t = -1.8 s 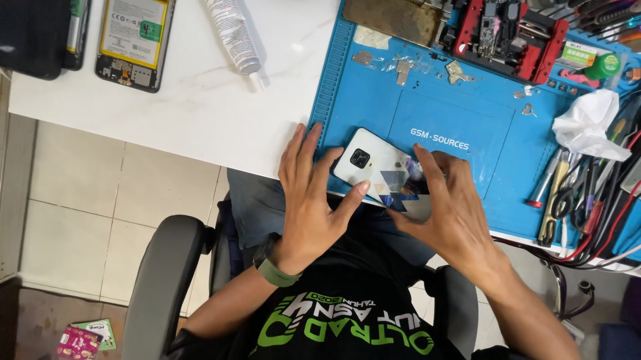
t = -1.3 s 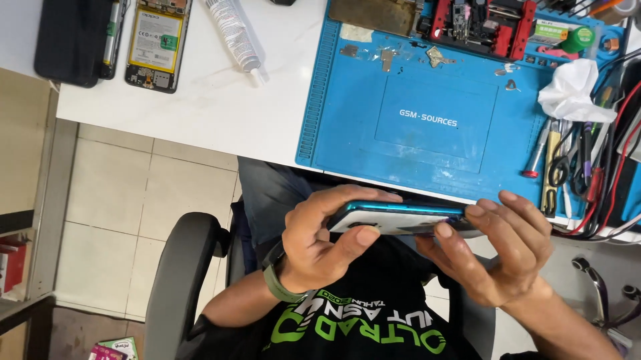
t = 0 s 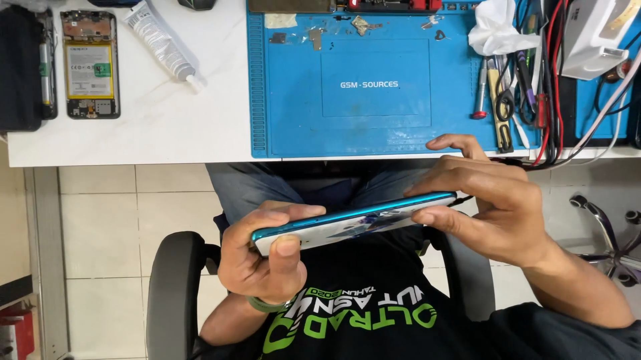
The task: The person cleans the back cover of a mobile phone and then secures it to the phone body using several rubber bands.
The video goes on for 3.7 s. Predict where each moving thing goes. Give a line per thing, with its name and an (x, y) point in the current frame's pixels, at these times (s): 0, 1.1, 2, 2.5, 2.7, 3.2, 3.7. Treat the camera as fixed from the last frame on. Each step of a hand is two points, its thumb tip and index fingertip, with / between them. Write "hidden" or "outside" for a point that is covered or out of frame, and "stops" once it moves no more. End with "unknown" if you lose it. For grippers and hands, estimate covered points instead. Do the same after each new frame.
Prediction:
white patterned smartphone with teal edges: (356, 220) (376, 162) (501, 214) (470, 213) (470, 209) (434, 201) (387, 191)
left hand: (286, 238)/(280, 220) (347, 228)/(363, 178) (418, 247)/(419, 224) (425, 248)/(435, 208) (423, 245)/(425, 210) (434, 224)/(424, 224) (440, 223)/(419, 197)
right hand: (417, 222)/(418, 200) (428, 164)/(419, 159) (564, 206)/(577, 183) (508, 211)/(507, 184) (509, 206)/(511, 181) (442, 204)/(444, 186) (432, 162)/(428, 164)

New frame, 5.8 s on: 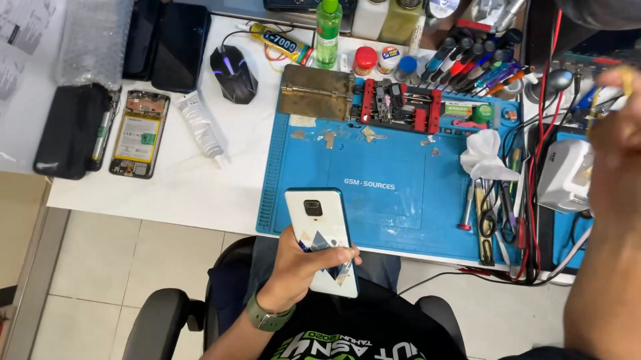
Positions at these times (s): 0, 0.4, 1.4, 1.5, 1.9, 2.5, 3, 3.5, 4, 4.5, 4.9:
white patterned smartphone with teal edges: (322, 241) (300, 211) (342, 310) (360, 316) (382, 322) (332, 273) (339, 285) (376, 309) (366, 290) (378, 353) (385, 313)
yellow rubber band: hidden hidden (351, 231) (367, 247) (394, 280) (376, 280) (366, 285) (400, 299) (385, 279) (395, 351) (402, 307)
left hand: (351, 251)/(349, 240) (337, 222)/(328, 204) (349, 284)/(360, 227) (367, 311)/(370, 237) (385, 328)/(374, 295) (336, 249)/(326, 237) (337, 263)/(346, 252) (377, 295)/(383, 270) (362, 270)/(369, 244) (389, 345)/(406, 331) (382, 314)/(393, 288)

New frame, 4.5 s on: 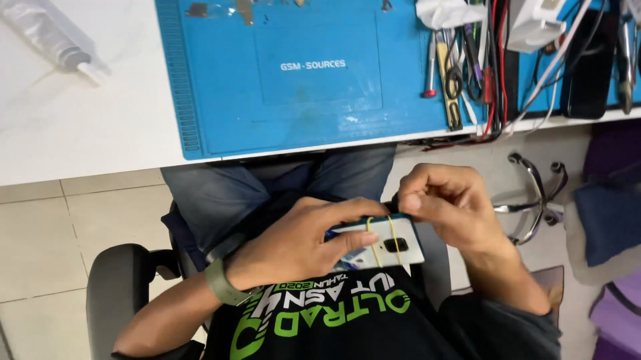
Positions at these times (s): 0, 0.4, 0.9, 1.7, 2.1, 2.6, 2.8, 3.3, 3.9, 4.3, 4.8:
white patterned smartphone with teal edges: (366, 245) (366, 200) (373, 186) (349, 184) (347, 185) (361, 184) (365, 181) (359, 180) (330, 193) (325, 196) (316, 206)
yellow rubber band: (384, 238) (382, 190) (390, 175) (362, 142) (361, 139) (371, 152) (374, 154) (368, 157) (336, 170) (330, 181) (339, 176)
left hand: (377, 234)/(391, 215) (363, 203)/(370, 170) (358, 195)/(350, 180) (327, 170)/(310, 157) (328, 168)/(319, 150) (340, 185)/(319, 124) (345, 187)/(326, 137) (337, 190)/(322, 138) (309, 197)/(299, 134) (314, 200)/(305, 150) (289, 164)/(302, 154)
right hand: (406, 200)/(403, 208) (415, 192)/(425, 190) (423, 183)/(439, 160) (419, 184)/(402, 162) (411, 179)/(401, 160) (421, 168)/(407, 160) (425, 160)/(411, 170) (422, 151)/(410, 148) (389, 153)/(380, 136) (368, 166)/(365, 146) (428, 168)/(400, 182)

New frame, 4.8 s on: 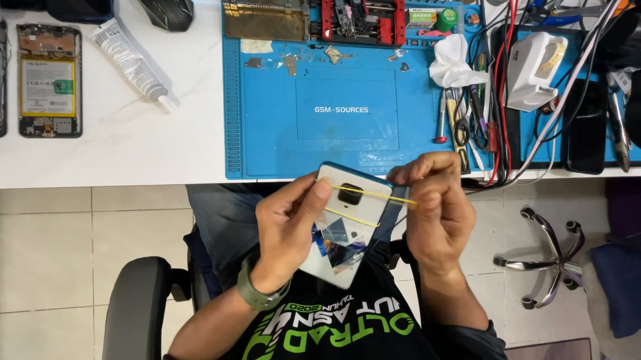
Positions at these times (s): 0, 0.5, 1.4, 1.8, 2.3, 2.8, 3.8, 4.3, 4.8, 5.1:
white patterned smartphone with teal edges: (343, 224) (349, 252) (366, 224) (368, 214) (378, 188) (372, 183) (378, 206) (373, 217) (375, 223) (374, 227)
yellow rubber band: (365, 198) (376, 244) (378, 208) (384, 186) (390, 167) (378, 177) (388, 172) (384, 184) (385, 193) (385, 196)
left hand: (323, 185)/(333, 179) (348, 212)/(362, 210) (353, 194)/(361, 192) (361, 211)/(345, 156) (370, 214)/(366, 182) (358, 202)/(361, 179) (352, 199)/(355, 173) (350, 205)/(352, 182) (349, 220)/(336, 167) (348, 220)/(340, 166)
right hand: (442, 195)/(417, 208) (418, 200)/(414, 209) (409, 220)/(431, 189) (396, 216)/(410, 163) (395, 194)/(403, 183) (367, 210)/(372, 220) (412, 216)/(417, 165) (428, 222)/(419, 178) (434, 219)/(416, 167) (446, 205)/(414, 172)

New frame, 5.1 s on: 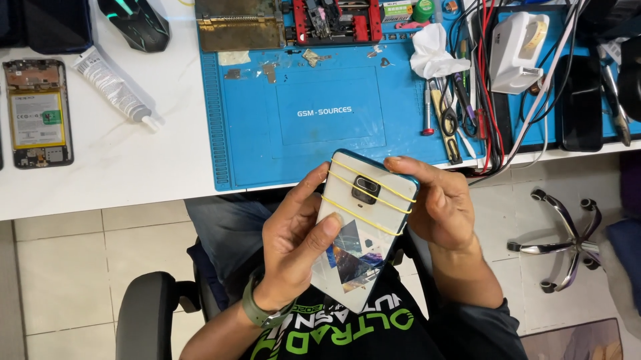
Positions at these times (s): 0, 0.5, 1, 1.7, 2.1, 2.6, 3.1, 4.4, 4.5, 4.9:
white patterned smartphone with teal edges: (361, 226) (357, 235) (351, 224) (344, 226) (339, 228) (343, 231) (351, 240) (363, 207) stops
yellow rubber band: (369, 194) (370, 196) (357, 196) (344, 199) (339, 200) (346, 199) (356, 206) (373, 199) (372, 198) (377, 192)
left hand: (332, 221)/(322, 168) (336, 219)/(335, 167) (327, 220)/(312, 169) (318, 230)/(292, 181) (313, 230)/(288, 181) (318, 223)/(304, 170) (327, 227)/(321, 171) (343, 231)/(336, 216) (340, 231)/(340, 218) (341, 231)/(343, 210)
right hand: (432, 197)/(398, 166) (425, 199)/(391, 167) (401, 216)/(404, 166) (395, 215)/(393, 169) (389, 217)/(383, 171) (392, 217)/(383, 166) (401, 215)/(388, 178) (392, 202)/(388, 174) (385, 210)/(388, 171) (386, 196)/(387, 169)

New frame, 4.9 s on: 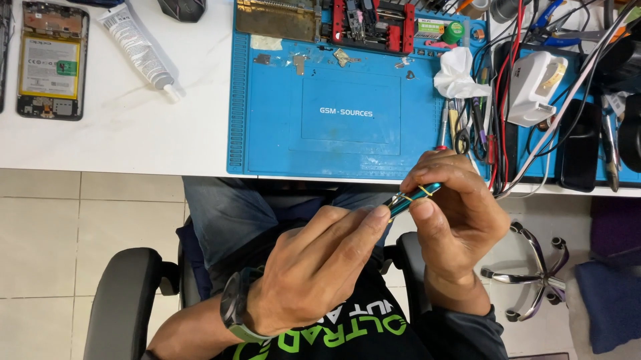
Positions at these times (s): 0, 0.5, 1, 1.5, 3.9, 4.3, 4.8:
white patterned smartphone with teal edges: (396, 206) (388, 210) (383, 210) (375, 204) (102, 178) (161, 180) (187, 189)
yellow rubber band: (412, 197) (406, 198) (403, 197) (401, 188) (38, 138) (110, 117) (149, 127)
pinkish-red rubber band: hidden hidden hidden outside outside outside (205, 27)
left hand: (371, 230)/(380, 210) (369, 223)/(367, 210) (370, 225)/(362, 204) (366, 225)/(362, 192) (107, 214)/(101, 166) (145, 219)/(153, 158) (203, 224)/(200, 172)
right hand: (418, 203)/(418, 176) (393, 216)/(414, 185) (391, 212)/(414, 183) (387, 202)/(404, 176) outside outside outside

